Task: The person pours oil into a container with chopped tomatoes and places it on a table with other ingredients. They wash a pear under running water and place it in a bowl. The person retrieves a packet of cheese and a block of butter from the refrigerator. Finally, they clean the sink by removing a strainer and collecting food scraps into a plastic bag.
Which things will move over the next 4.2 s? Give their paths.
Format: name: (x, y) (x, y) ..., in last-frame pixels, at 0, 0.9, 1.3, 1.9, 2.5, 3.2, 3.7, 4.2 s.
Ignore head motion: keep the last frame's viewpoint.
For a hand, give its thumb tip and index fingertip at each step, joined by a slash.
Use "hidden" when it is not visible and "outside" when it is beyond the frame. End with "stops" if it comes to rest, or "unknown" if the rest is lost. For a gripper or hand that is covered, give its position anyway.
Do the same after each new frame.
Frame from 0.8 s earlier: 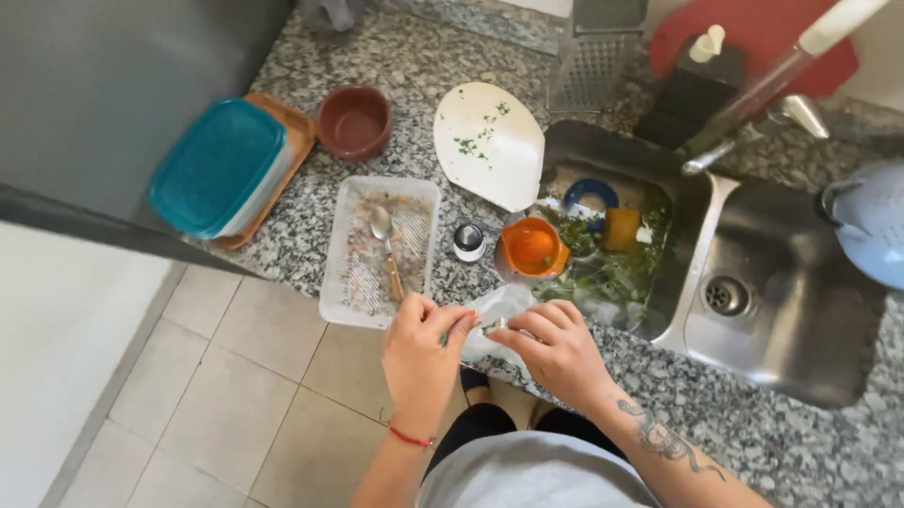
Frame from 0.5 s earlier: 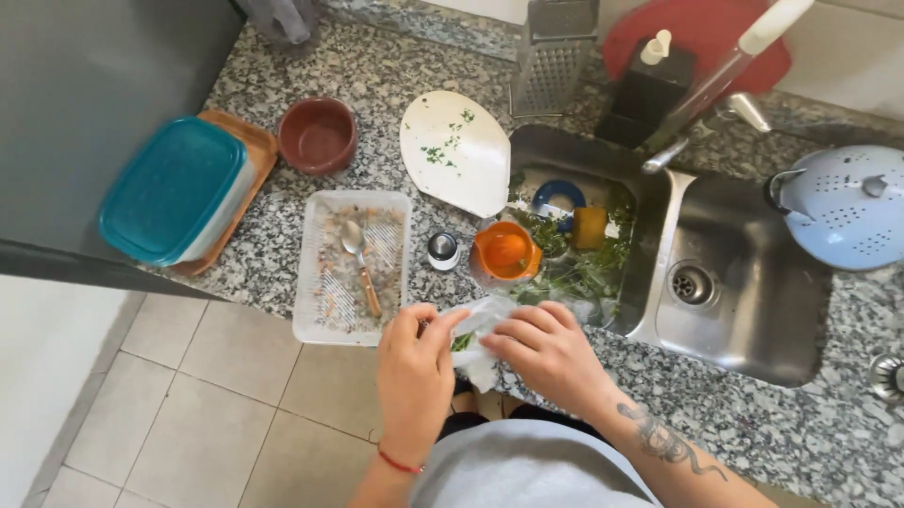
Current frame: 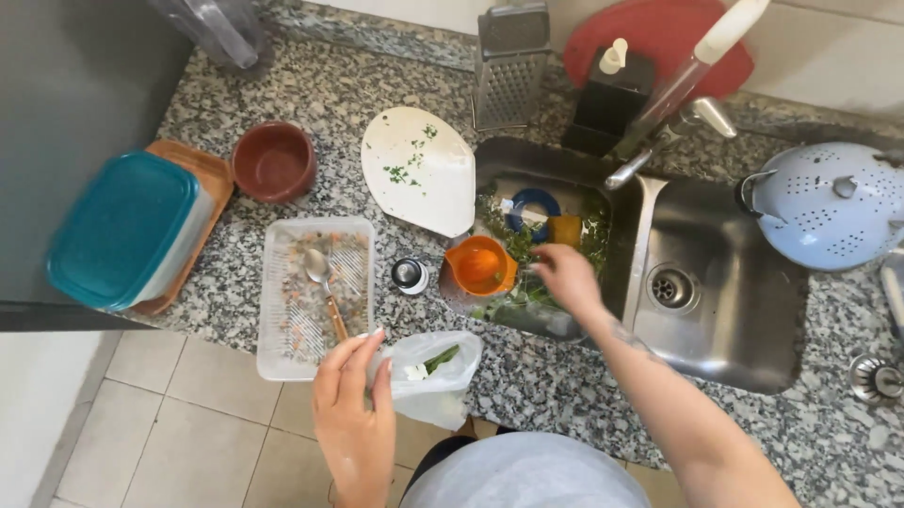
clear plastic bag: (431, 373) (450, 378) (457, 360) (446, 344) (470, 362) (467, 347) (452, 346) (473, 343)
orange plastic juicer: (480, 267) (650, 251) (675, 319) (690, 327) stops
blue plastic ring strainer: (533, 213) (533, 213) (533, 213) (521, 224) (579, 260) (683, 266) stops
left hand: (383, 363)/(379, 336) (400, 378)/(414, 363) (410, 356)/(426, 357) (384, 333)/(396, 329) (434, 365)/(447, 361) (433, 355)/(443, 351) (417, 372)/(422, 361) (440, 358)/(452, 351)
right hand: (531, 269)/(531, 252) (695, 247)/(673, 249) (678, 312)/(698, 301) (540, 207)/(546, 195) (619, 268)/(621, 260) (562, 257)/(553, 251) (535, 252)/(522, 254) (566, 290)/(557, 276)

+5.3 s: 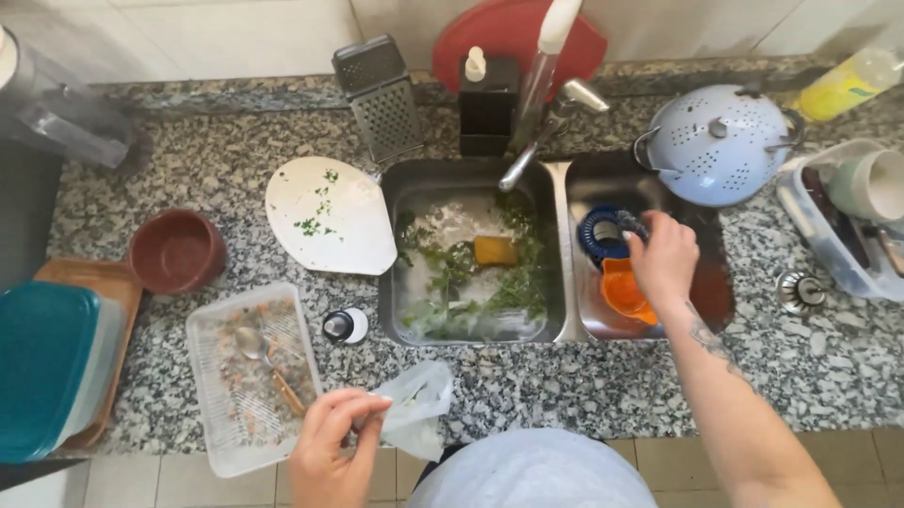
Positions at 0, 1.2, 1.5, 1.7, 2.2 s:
steel wool scrubber: (633, 226) (633, 245) stops
small metal sink strainer: hidden (493, 245) (510, 251) (521, 249) (564, 281)
left hand: (378, 413)/(387, 408) (383, 429)/(395, 427) (391, 428)/(403, 426) (391, 425)/(403, 423) (395, 421)/(406, 416)
right hand: (624, 239)/(635, 226) (489, 256)/(501, 235) (500, 273)/(511, 229) (517, 275)/(516, 233) (550, 262)/(560, 246)

